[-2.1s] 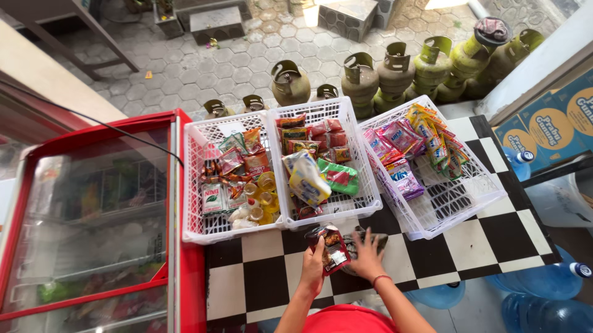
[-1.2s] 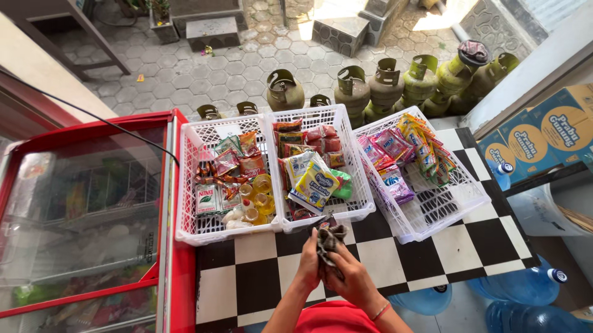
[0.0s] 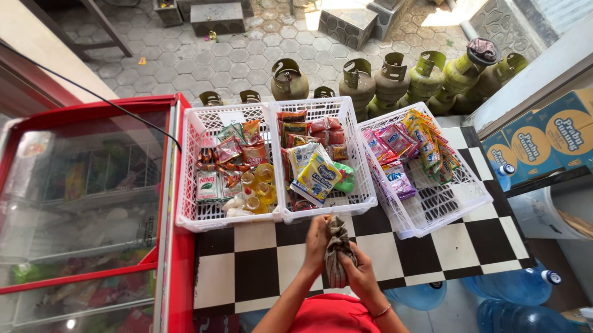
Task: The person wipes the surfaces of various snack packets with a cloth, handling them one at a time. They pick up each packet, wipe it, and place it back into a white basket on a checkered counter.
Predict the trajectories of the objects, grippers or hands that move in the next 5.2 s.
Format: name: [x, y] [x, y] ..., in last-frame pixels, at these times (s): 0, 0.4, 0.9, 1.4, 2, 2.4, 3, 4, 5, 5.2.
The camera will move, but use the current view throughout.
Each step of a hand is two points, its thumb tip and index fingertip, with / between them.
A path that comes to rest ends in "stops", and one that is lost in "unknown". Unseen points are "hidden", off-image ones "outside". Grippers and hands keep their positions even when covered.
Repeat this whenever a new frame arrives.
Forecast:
grey checked cloth: [337, 248] [347, 225] [341, 240] [336, 249] [339, 251] [353, 266] [365, 227] [360, 229] [352, 249] [352, 248]
dark red sachet with yellow top: [329, 234] [331, 240] [327, 229] [322, 225] [330, 237] [337, 247] [344, 252] [344, 251] [335, 245] [336, 246]
left hand: [321, 218]/[334, 219] [326, 230]/[346, 233] [321, 222]/[344, 225] [315, 221]/[339, 222] [314, 223]/[331, 214] [341, 238]/[344, 229] [341, 232]/[355, 239] [338, 234]/[354, 239] [333, 235]/[350, 242] [335, 233]/[350, 244]
right hand: [341, 252]/[335, 245] [348, 234]/[351, 220] [343, 254]/[341, 237] [338, 255]/[339, 241] [330, 267]/[336, 245] [349, 261]/[347, 247] [352, 238]/[363, 223] [354, 235]/[360, 221] [343, 266]/[349, 248] [346, 264]/[349, 246]

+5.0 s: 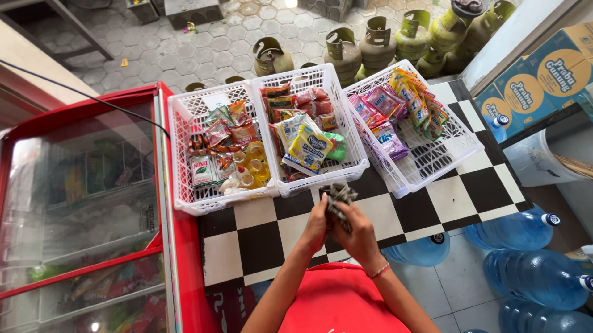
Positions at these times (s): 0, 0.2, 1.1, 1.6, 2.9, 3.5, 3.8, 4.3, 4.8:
grey checked cloth: [341, 203] [341, 203] [333, 203] [339, 197] [340, 207] [325, 222] [335, 209] [356, 218] [372, 186]
dark red sachet with yellow top: [327, 205] [327, 205] [323, 203] [326, 210] [330, 213] [313, 193] [321, 198] [336, 206] [329, 204]
left hand: [323, 196]/[341, 201] [325, 193]/[341, 202] [319, 190]/[337, 200] [323, 196]/[339, 203] [321, 189]/[327, 183] [299, 184]/[323, 177] [319, 190]/[332, 189] [330, 195]/[327, 187] [319, 193]/[328, 189]
right hand: [335, 220]/[337, 202] [337, 218]/[338, 201] [330, 219]/[329, 202] [334, 209]/[335, 193] [337, 210]/[336, 204] [322, 229]/[322, 217] [332, 211]/[331, 206] [346, 220]/[346, 204] [358, 193]/[372, 180]

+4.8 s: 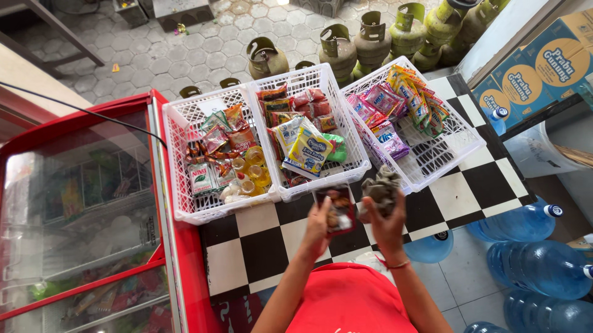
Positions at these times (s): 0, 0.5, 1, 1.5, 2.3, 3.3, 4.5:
grey checked cloth: [382, 192] [346, 200] [343, 212] [341, 227] [372, 231] [428, 196] [409, 181]
dark red sachet with yellow top: [337, 210] [338, 218] [333, 211] [331, 205] hidden [377, 207] [379, 195]
left hand: [327, 199]/[336, 195] [331, 201]/[346, 200] [326, 199]/[343, 203] [315, 198]/[333, 196] [361, 201]/[356, 186] [374, 199]/[360, 192] [363, 190]/[373, 184]
right hand: [367, 200]/[381, 187] [349, 219]/[346, 196] [341, 224]/[341, 203] [346, 234]/[344, 216] [377, 237]/[370, 220] [440, 199]/[425, 186] [412, 197]/[405, 176]

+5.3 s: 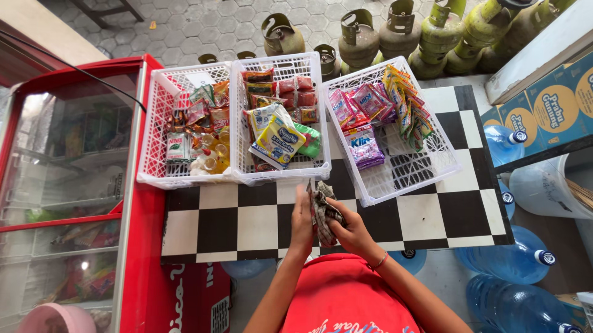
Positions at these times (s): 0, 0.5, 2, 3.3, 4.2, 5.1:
grey checked cloth: [325, 212] [313, 221] [322, 194] [337, 198] [315, 214] [315, 214]
dark red sachet with yellow top: [310, 203] [300, 186] [313, 215] [304, 200] [321, 176] [391, 120]
left hand: [304, 199]/[306, 188] [298, 191]/[309, 180] [305, 204]/[323, 203] [292, 196]/[302, 192] [310, 175]/[316, 171] [386, 124]/[386, 120]
right hand: [330, 221]/[325, 201] [321, 231]/[313, 211] [322, 203]/[315, 183] [334, 202]/[329, 187] [344, 204]/[339, 194] [399, 115]/[396, 112]

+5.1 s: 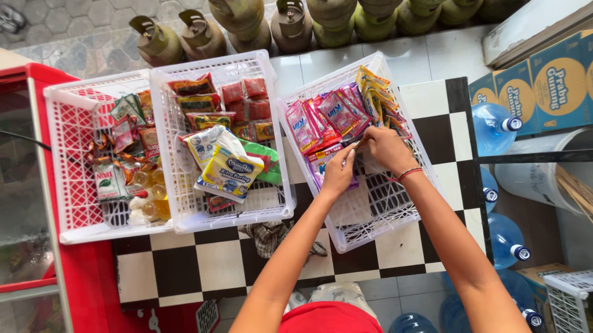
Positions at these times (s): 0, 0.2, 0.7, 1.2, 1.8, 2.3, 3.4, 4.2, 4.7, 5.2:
grey checked cloth: [276, 238] [276, 238] [276, 238] [276, 238] [276, 238] [276, 238] [276, 238] [284, 242] [295, 259] [265, 283]
dark red sachet with yellow top: [359, 145] [360, 138] [359, 143] [359, 157] [345, 164] stops
red sachet with yellow top: [219, 203] [219, 203] [219, 203] [219, 203] [219, 203] [219, 203] [196, 191] [202, 298] [245, 294] [242, 279]
yellow and white packets with blue logo: [225, 166] [225, 166] [225, 166] [225, 166] [225, 166] [225, 166] [209, 157] [214, 176] stops
left hand: [353, 152]/[354, 143] [355, 153]/[354, 143] [299, 192]/[305, 181] [282, 241]/[289, 232] [286, 238]/[293, 226] [214, 249]/[220, 237] [167, 259]/[183, 248] [187, 292]/[207, 278] [228, 292]/[246, 276] [237, 288]/[261, 274]
right hand: [369, 139]/[366, 134] [375, 135]/[372, 133] [370, 138]/[371, 124] [359, 154]/[363, 147] [354, 171]/[368, 160] [223, 217]/[217, 212] [195, 201]/[192, 181] [274, 269]/[258, 246] [286, 281]/[288, 265] outside/[246, 328]

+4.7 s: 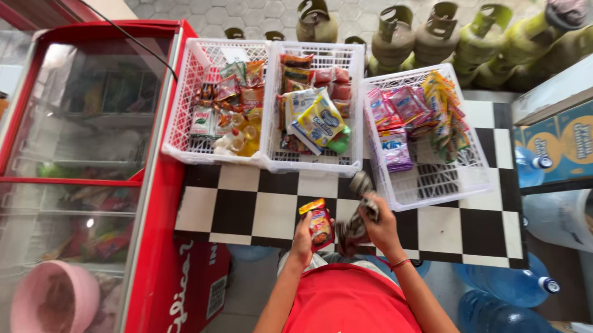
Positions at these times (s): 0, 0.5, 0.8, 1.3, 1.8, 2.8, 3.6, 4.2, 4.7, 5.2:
grey checked cloth: [359, 211] [344, 208] [359, 194] [362, 202] [385, 198] [339, 189] [342, 205] [355, 206] [334, 197] [340, 189]
red sachet with yellow top: [318, 225] [327, 201] [351, 217] [351, 214] [326, 199] [336, 213] [331, 190] [344, 210] hidden hidden
left hand: [309, 213]/[322, 208] [325, 202]/[345, 198] [347, 197]/[362, 214] [351, 205]/[370, 199] [311, 189]/[335, 185] [334, 198]/[354, 207] [328, 187]/[342, 179] [342, 190]/[330, 180] [321, 194]/[344, 183] [321, 189]/[351, 185]
right hand: [362, 211]/[367, 197] [345, 236]/[346, 214] [361, 211]/[364, 194] [363, 211]/[367, 190] [403, 186]/[408, 172] [347, 216]/[346, 191] [345, 238]/[342, 213] [353, 232]/[353, 203] [340, 235]/[338, 207] [350, 223]/[346, 197]

